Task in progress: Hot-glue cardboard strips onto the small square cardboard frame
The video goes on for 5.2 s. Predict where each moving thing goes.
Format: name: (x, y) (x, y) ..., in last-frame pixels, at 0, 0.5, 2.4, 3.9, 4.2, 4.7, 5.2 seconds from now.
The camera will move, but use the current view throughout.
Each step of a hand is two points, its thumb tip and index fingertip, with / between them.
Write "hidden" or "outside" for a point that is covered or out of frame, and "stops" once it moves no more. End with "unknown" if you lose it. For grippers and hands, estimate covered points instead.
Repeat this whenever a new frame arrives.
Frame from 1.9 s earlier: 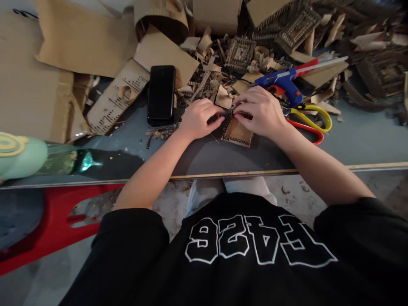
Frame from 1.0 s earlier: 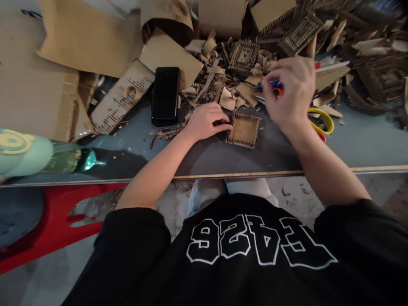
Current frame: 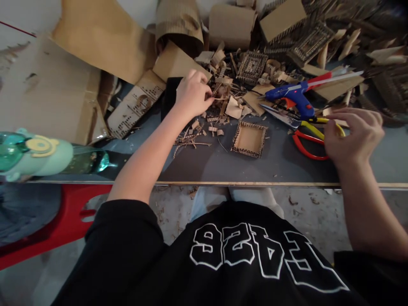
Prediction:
narrow corrugated cardboard strip: (215, 90) (200, 54) hidden (250, 125) (256, 124) (263, 123) (264, 124)
left hand: (210, 96)/(209, 96) (203, 69)/(201, 68) (240, 155)/(251, 113) (248, 155)/(243, 123) (248, 155)/(244, 125) (248, 155)/(244, 124) (262, 128)/(261, 118)
right hand: (328, 123)/(325, 118) (324, 125)/(314, 118) unknown

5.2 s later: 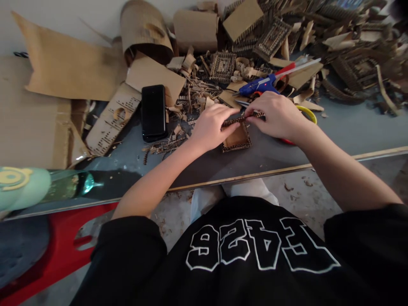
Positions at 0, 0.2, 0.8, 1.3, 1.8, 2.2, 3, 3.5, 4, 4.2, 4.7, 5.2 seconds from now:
scissors with red and yellow handles: (303, 116) (303, 116) (281, 120) (310, 96) (255, 129) (251, 129) (259, 112) (330, 96) (327, 98) (322, 100) stops
narrow corrugated cardboard strip: (241, 119) (251, 118) (233, 102) (225, 89) (218, 94) (213, 89) (210, 102) (232, 118) (236, 119) (236, 118) (226, 113) (225, 117)
left hand: (240, 123)/(239, 114) (243, 116)/(240, 122) (225, 105)/(224, 117) (214, 96)/(216, 112) (213, 98)/(214, 112) (206, 96)/(212, 110) (208, 95)/(215, 109) (226, 120)/(229, 119) (230, 120)/(230, 121) (228, 120)/(230, 120) (219, 111)/(223, 111) (224, 128)/(225, 111)
right hand: (248, 119)/(243, 120) (266, 110)/(261, 108) (293, 133)/(300, 111) (280, 128)/(282, 128) (258, 139)/(273, 144) (254, 136)/(276, 141) (248, 121)/(268, 132) (321, 110)/(343, 108) (316, 107)/(340, 106) (309, 97)/(319, 85) (232, 117)/(227, 119) (233, 120)/(229, 123)

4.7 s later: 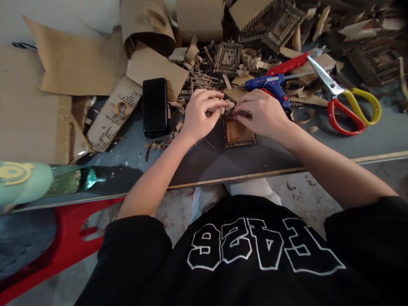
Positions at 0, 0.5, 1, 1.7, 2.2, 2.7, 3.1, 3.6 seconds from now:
narrow corrugated cardboard strip: (231, 110) (229, 114) (230, 115) (227, 113) (225, 116) (227, 117) (229, 118) (227, 114)
left hand: (223, 107)/(228, 107) (228, 126)/(229, 108) (223, 124)/(227, 117) (227, 117)/(233, 111) (230, 121)/(231, 120) (231, 121)/(230, 124) (228, 125)/(229, 122) (222, 121)/(224, 114)
right hand: (237, 114)/(231, 116) (238, 117)/(233, 120) (237, 119)/(233, 123) (223, 122)/(231, 116) (227, 115)/(224, 117) (231, 118)/(230, 119) (233, 120)/(232, 121) (223, 93)/(231, 109)

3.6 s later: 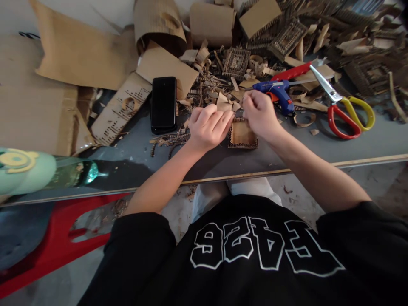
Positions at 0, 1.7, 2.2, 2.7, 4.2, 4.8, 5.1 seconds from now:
blue hot glue gun: (276, 91) (278, 82) (312, 45) hidden (258, 92) (270, 84) (273, 84)
left hand: (230, 120)/(232, 114) (235, 137)/(226, 127) (233, 151)/(228, 128) (233, 153)/(228, 129) (237, 150)/(229, 133) stops
right hand: (234, 93)/(239, 109) (272, 90)/(288, 90) (297, 65)/(301, 68) unknown

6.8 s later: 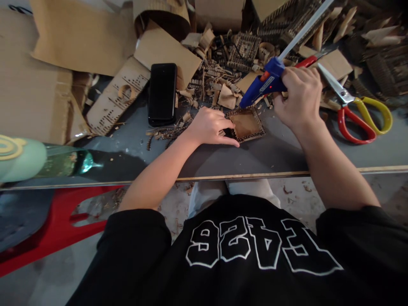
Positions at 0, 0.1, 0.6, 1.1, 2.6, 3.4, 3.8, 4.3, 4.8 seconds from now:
blue hot glue gun: (268, 81) (270, 80) (280, 75) (274, 82) (296, 82) stops
left hand: (238, 149)/(231, 129) (239, 148)/(231, 128) (238, 149)/(232, 128) (239, 149)/(230, 129) (222, 113)/(227, 110) (224, 114)/(228, 117) (226, 115)/(229, 118) (224, 110)/(227, 112) (223, 110)/(227, 112)
right hand: (273, 99)/(268, 83) (276, 98)/(270, 83) (286, 94)/(280, 79) (283, 80)/(271, 68) (241, 104)/(240, 104) (242, 105)/(240, 110) (241, 105)/(243, 114) (242, 104)/(238, 111) (238, 105)/(233, 108)

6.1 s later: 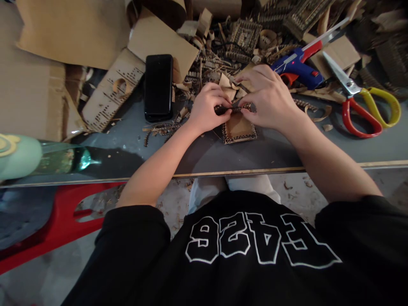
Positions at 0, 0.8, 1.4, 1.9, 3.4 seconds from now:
left hand: (229, 110)/(230, 111) (224, 106)/(217, 116) (230, 116)/(214, 119) (231, 150)/(213, 127) (209, 79)/(201, 83)
right hand: (237, 109)/(236, 114) (244, 112)/(246, 108) (236, 119)/(237, 118) (237, 137)/(236, 137) (241, 110)/(250, 104)

